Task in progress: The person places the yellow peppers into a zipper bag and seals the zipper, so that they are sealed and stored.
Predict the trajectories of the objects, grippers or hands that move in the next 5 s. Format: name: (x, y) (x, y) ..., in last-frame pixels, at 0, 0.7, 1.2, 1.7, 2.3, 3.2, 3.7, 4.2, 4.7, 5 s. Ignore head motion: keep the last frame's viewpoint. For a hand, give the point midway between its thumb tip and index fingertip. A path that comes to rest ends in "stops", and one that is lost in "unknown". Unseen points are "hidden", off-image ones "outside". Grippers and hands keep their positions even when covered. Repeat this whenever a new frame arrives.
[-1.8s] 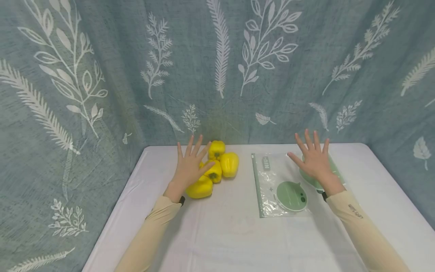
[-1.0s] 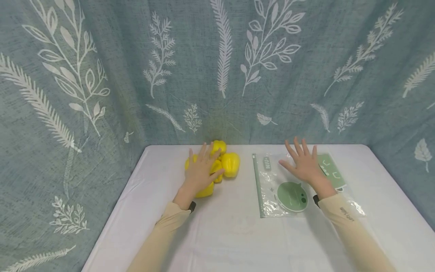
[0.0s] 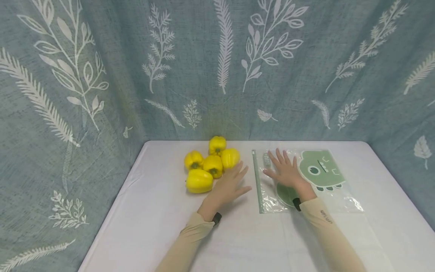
left hand: (240, 175) (246, 182) (248, 183) (250, 186) (249, 186) unknown
right hand: (257, 160) (254, 170) (253, 175) (253, 176) (249, 175) (247, 175) (248, 173) (250, 170) (253, 166) (254, 165)

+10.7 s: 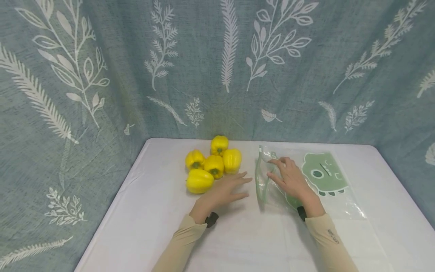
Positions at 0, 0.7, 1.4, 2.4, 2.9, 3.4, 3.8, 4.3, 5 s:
yellow bell pepper: (200, 181) (200, 181) (203, 182) (199, 181) (203, 182) (215, 181) (225, 182) (234, 184) (247, 183)
left hand: (241, 185) (219, 177) (202, 177) (191, 179) (193, 179) (204, 178) (214, 179) (223, 180) (236, 180)

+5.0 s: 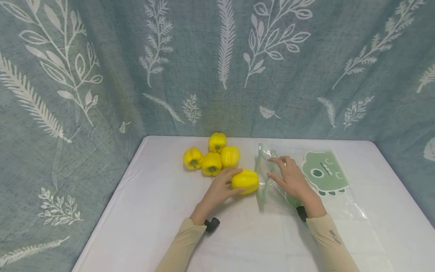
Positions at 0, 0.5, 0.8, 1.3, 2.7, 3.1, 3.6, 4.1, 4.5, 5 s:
yellow bell pepper: (245, 181) (251, 179) (253, 179) (258, 180) (265, 183) (265, 183) (267, 184) stops
left hand: (234, 178) (240, 175) (242, 175) (247, 176) (247, 176) (245, 176) (247, 179) (247, 181) stops

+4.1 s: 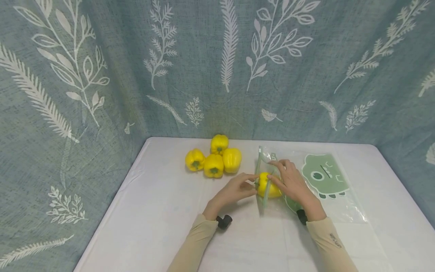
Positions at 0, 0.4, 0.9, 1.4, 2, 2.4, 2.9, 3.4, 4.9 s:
yellow bell pepper: (269, 185) (269, 185) (270, 185) (273, 186) (276, 186) stops
left hand: (248, 182) (247, 184) (247, 185) (251, 187) (255, 190) (257, 191) (257, 190) (248, 185) (224, 163)

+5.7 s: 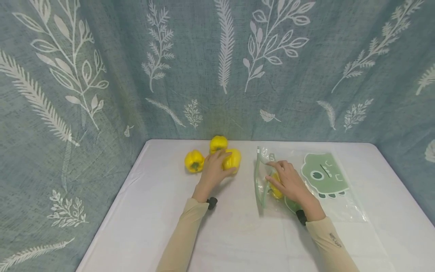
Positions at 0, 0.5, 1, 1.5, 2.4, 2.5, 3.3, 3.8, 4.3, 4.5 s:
yellow bell pepper: (232, 160) (231, 159) (232, 159) (234, 159) (237, 160) (238, 161) (244, 169) (248, 176) (253, 178) (255, 179)
left hand: (225, 160) (225, 160) (226, 159) (226, 158) (229, 160) (230, 161) (233, 168) (238, 174) (244, 177) (245, 177)

